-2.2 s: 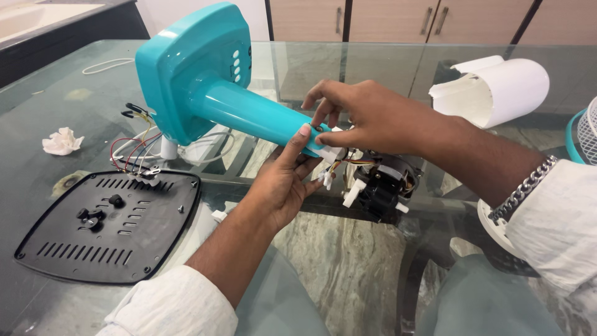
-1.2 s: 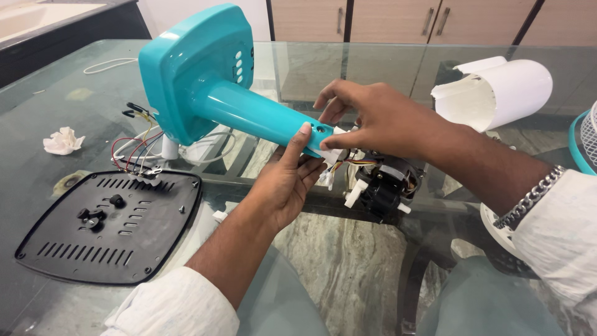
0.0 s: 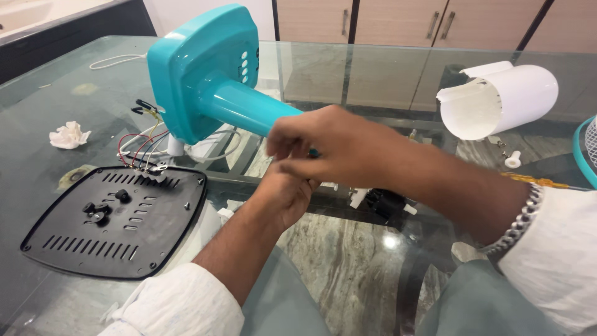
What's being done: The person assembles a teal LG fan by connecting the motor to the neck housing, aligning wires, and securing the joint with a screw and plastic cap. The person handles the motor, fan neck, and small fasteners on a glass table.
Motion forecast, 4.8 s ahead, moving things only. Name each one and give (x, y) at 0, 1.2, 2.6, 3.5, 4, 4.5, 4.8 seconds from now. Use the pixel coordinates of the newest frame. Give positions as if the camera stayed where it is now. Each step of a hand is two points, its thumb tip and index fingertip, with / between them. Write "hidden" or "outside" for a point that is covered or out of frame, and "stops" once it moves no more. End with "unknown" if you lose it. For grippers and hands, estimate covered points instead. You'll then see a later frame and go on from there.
teal fan base with neck: (226, 93) (233, 93) (230, 95) (230, 92) (252, 86) (243, 100) (242, 96)
fan motor with black gearbox: (387, 198) (387, 198) (387, 198) (387, 198) (409, 186) (406, 196) (407, 198)
white wing-knob bolt: (225, 214) (210, 174) (329, 119) (323, 115) (357, 100) (347, 107) (342, 114)
left hand: (310, 144)/(312, 131) (312, 146)/(319, 141) (299, 126)/(316, 139) (301, 126)/(320, 140) (307, 127)/(321, 146) (311, 132)/(330, 149) (312, 135)/(323, 147)
right hand: (284, 171)/(274, 153) (220, 186)/(217, 175) (331, 128)/(324, 114) (325, 127)/(331, 109) (359, 96)/(362, 126) (355, 97)/(353, 128) (348, 110)/(343, 124)

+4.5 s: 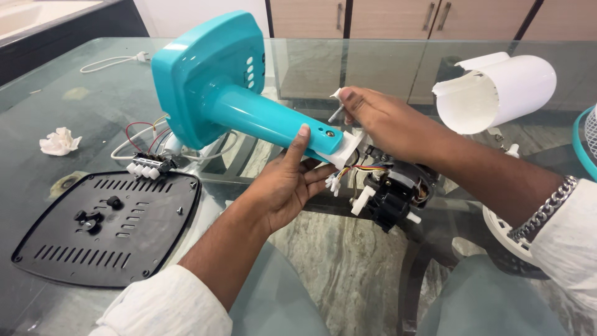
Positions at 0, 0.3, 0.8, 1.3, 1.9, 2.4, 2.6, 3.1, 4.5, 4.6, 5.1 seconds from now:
teal fan base with neck: (231, 97) (231, 93) (237, 90) (239, 92) (238, 89) stops
white wing-knob bolt: (339, 100) (334, 107) (323, 109) (324, 115) (329, 117) stops
right hand: (345, 90)/(345, 122) (339, 103)/(335, 118) (328, 106)/(332, 114) (325, 117)/(329, 110) (340, 123)/(319, 111) (332, 121)/(314, 111) (325, 119)/(320, 112) (319, 116)/(320, 106) (328, 130)/(323, 112) (328, 126)/(331, 111) (320, 122)/(324, 111)

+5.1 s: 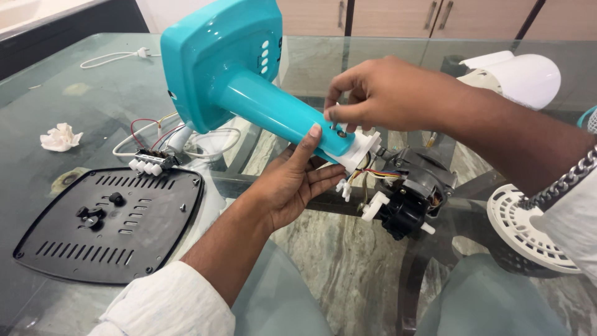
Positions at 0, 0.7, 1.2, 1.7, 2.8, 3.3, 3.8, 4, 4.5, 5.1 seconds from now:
teal fan base with neck: (241, 84) (238, 83) (222, 63) (214, 57) (223, 56) (226, 50) (223, 48) (222, 46) (236, 45) (268, 53)
fan motor with black gearbox: (410, 190) (412, 193) (403, 201) (396, 213) (395, 222) (391, 223) (396, 226) (393, 225) (396, 228) (400, 229)
white wing-knob bolt: (335, 116) (380, 115) (412, 114) (412, 114) (400, 116) (397, 105) (350, 128) (348, 131) (342, 118) (335, 130)
small metal screw: (341, 133) (340, 135) (340, 134) (343, 134) (339, 134) (334, 140) (339, 140) (340, 140) (343, 139) (336, 144)
left hand: (314, 128)/(325, 140) (313, 125)/(327, 139) (315, 123)/(330, 131) (321, 121)/(329, 127) (313, 121)/(327, 130) (310, 121)/(326, 137) (316, 121)/(329, 133) (314, 117)/(326, 128) (303, 109)/(327, 133) (303, 105)/(331, 140)
right hand: (325, 122)/(329, 111) (375, 117)/(377, 105) (383, 210)/(386, 132) (390, 160)/(390, 133) (381, 161)/(378, 128) (399, 122)/(394, 95) (369, 136)/(349, 116) (368, 138)/(349, 127) (354, 133)/(348, 109) (365, 132)/(337, 126)

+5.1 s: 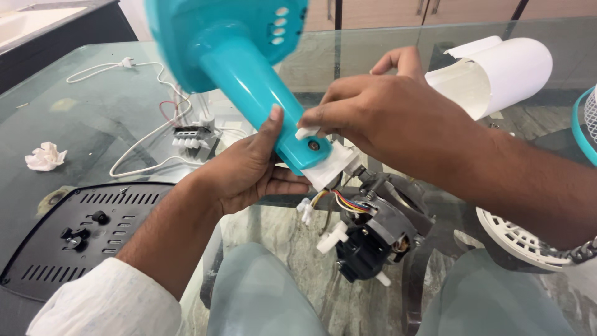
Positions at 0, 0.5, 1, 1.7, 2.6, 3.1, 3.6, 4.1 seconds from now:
teal fan base with neck: (233, 58) (240, 54) (233, 56) (223, 46) (220, 45) (214, 54) (214, 61) (216, 61)
white wing-knob bolt: (307, 132) (307, 127) (306, 123) (317, 99) (304, 119) stops
left hand: (274, 108)/(310, 141) (276, 105)/(311, 141) (278, 106)/(309, 136) (270, 105)/(307, 131) (269, 103)/(306, 129) (270, 109)/(304, 143) stops
right hand: (337, 131)/(309, 127) (336, 133)/(312, 123) (325, 128)/(312, 121) (334, 115)/(328, 84) (324, 125)/(314, 114) (314, 135)/(308, 117) (316, 128)/(310, 122) (314, 135)/(291, 116)

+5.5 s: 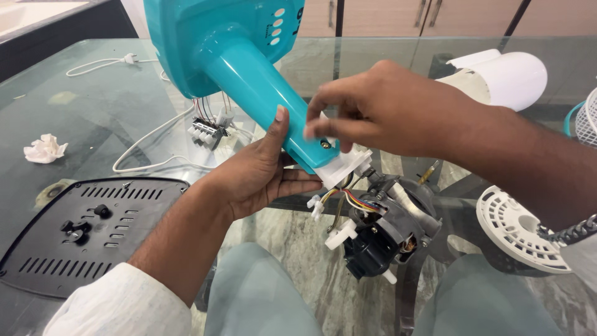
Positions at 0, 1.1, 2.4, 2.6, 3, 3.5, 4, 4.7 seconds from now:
teal fan base with neck: (235, 62) (241, 68) (243, 81) (243, 80) (247, 81) (246, 84) (252, 81) (248, 79)
fan motor with black gearbox: (390, 224) (395, 225) (396, 226) (398, 224) (400, 225) (398, 222) (387, 218) (382, 215)
left hand: (279, 108)/(315, 143) (286, 112)/(322, 137) (282, 122)/(321, 142) (283, 121)/(321, 140) (288, 121)/(326, 142) (286, 120)/(325, 142) (284, 116)/(318, 136) (285, 107)/(323, 131)
right hand: (317, 142)/(317, 119) (344, 155)/(317, 144) (326, 152)/(306, 118) (324, 154)/(324, 117) (308, 132)/(318, 110) (346, 146)/(303, 131) (338, 145)/(315, 127) (325, 147)/(310, 113)

